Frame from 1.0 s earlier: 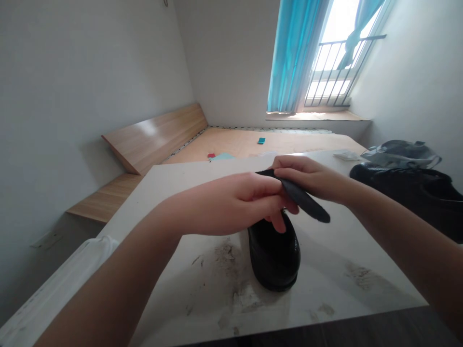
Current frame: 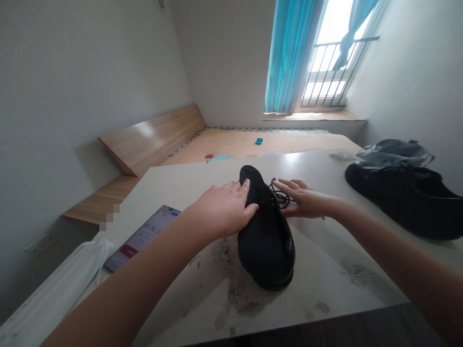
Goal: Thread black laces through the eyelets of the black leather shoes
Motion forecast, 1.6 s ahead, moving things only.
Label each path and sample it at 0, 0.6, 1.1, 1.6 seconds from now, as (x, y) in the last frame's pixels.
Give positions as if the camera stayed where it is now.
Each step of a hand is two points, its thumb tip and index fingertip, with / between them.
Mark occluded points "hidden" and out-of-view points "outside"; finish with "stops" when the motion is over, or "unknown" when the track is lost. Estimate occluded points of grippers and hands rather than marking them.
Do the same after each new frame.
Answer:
black leather shoe: (279, 249) (279, 249) (279, 249) (267, 254)
black shoelace: (280, 196) (287, 155) (250, 190) (256, 212)
left hand: (259, 205)/(248, 182) (286, 200)/(276, 181) (252, 174)/(248, 191) (256, 205)/(252, 214)
right hand: (280, 212)/(273, 186) (286, 125)/(291, 152) (251, 188)/(256, 197) (276, 230)/(264, 223)

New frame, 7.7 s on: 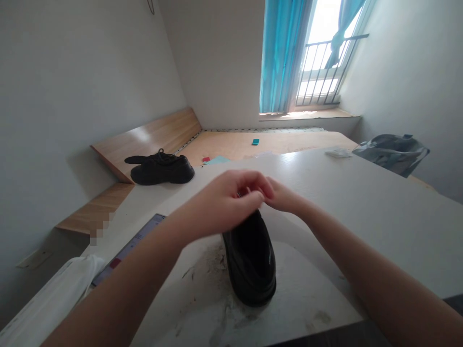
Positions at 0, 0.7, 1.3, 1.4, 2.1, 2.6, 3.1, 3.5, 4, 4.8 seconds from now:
black shoelace: (244, 199) (250, 190) (254, 189) (253, 192) (234, 223) (243, 204) (245, 189) (247, 184) (274, 227) (259, 178)
left hand: (259, 197)/(270, 203) (248, 200)/(234, 208) (248, 197)/(236, 208) (250, 189)/(245, 202) (248, 172)/(245, 202) (244, 206)/(234, 209) (245, 165)/(238, 183) (244, 152)/(241, 170) (263, 224)/(257, 250) (248, 193)/(235, 206)
right hand: (250, 193)/(246, 197) (259, 167)/(264, 181) (255, 168)/(259, 179) (250, 174)/(253, 187) (250, 183)/(252, 195) (353, 243)/(306, 283) (243, 193)/(250, 200) (248, 194)/(252, 196) (244, 194)/(251, 204) (273, 153)/(287, 172)

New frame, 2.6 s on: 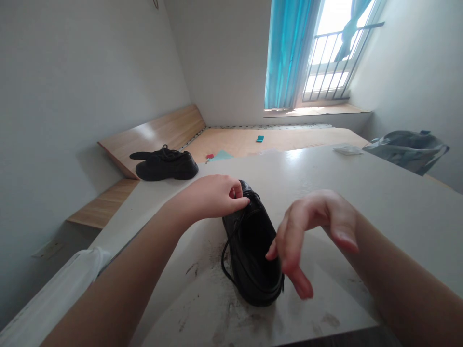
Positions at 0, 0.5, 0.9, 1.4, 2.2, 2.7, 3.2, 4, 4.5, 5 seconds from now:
black shoelace: (247, 200) (250, 185) (251, 180) (281, 225) (264, 174) (232, 178) (208, 299) (252, 166) (247, 166) (246, 180)
left hand: (248, 203)/(237, 206) (250, 159)/(242, 178) (249, 146)/(245, 165) (269, 221)/(262, 248) (252, 190)/(239, 203) (232, 131)/(232, 161) unknown
right hand: (370, 244)/(316, 285) (247, 190)/(254, 197) (253, 190)/(256, 193) (249, 191)/(256, 201) (280, 147)/(294, 167) (255, 173)/(255, 189) (250, 194)/(253, 197) (266, 173)/(264, 177) (257, 182)/(252, 185) (246, 195)/(239, 195)

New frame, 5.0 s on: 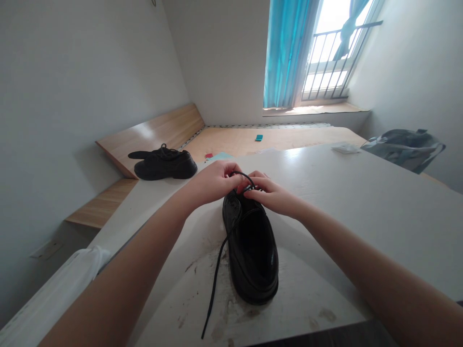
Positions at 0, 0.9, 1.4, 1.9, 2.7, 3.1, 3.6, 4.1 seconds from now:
black shoelace: (245, 178) (252, 169) (247, 175) (276, 182) (250, 180) (265, 167) (277, 176) (266, 171)
left hand: (245, 181)/(242, 187) (234, 203)/(229, 206) (243, 169)/(252, 160) (268, 210)/(282, 210) (245, 161)/(243, 175) (262, 173)/(277, 146) (269, 184)/(272, 189) (253, 171)/(252, 181)
right hand: (245, 194)/(238, 194) (258, 164)/(254, 176) (252, 167)/(248, 180) (251, 170)/(257, 185) (249, 172)/(251, 175) (250, 173)/(243, 193) (297, 132)/(297, 148) (268, 156)/(256, 165)

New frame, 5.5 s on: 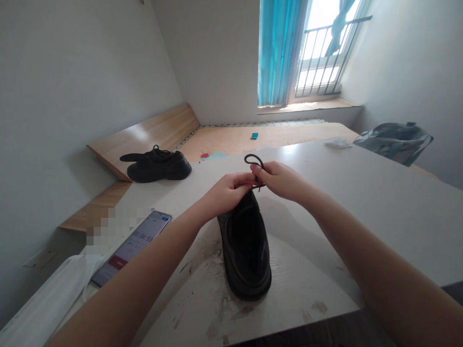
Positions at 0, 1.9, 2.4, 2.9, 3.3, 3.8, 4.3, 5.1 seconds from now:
black leather shoe: (245, 242) (244, 256) (242, 257) (246, 254) (245, 255) (242, 254) (244, 246) (236, 262)
black shoelace: (254, 167) (257, 189) stops
black insole: hidden hidden hidden hidden hidden (280, 187) (301, 165) (249, 231)
left hand: (257, 185)/(267, 185) (227, 216)/(243, 199) (226, 216)/(243, 199) (227, 203)/(242, 195) (227, 204)/(242, 196) (228, 205)/(241, 198) (227, 221)/(248, 204) (231, 198)/(216, 212)

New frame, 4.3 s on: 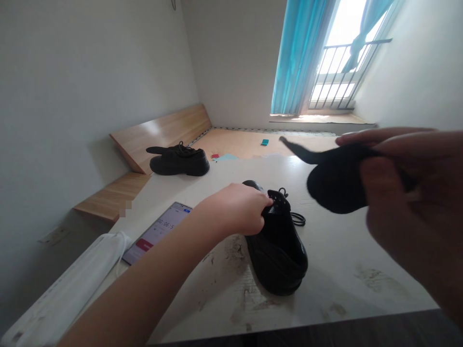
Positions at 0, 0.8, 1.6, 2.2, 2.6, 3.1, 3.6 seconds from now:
black leather shoe: (274, 242) (271, 254) stops
black shoelace: (293, 214) (293, 214) (293, 214) (293, 214) (305, 191) (323, 155) (280, 209)
black insole: (340, 173) (283, 228) (282, 225) (283, 221) (280, 210) (276, 211) (278, 214)
left hand: (258, 218)/(274, 205) (265, 196)/(246, 209) (259, 209)/(245, 209) (273, 212)/(272, 204) (281, 236)/(268, 209) (263, 194)/(259, 185) (253, 191)/(249, 200)
right hand: (328, 212)/(317, 206) (275, 206)/(273, 216) (286, 209)/(266, 212) (285, 200)/(278, 183) (281, 209)/(280, 205) (321, 143)/(329, 162) (266, 187)/(261, 167)

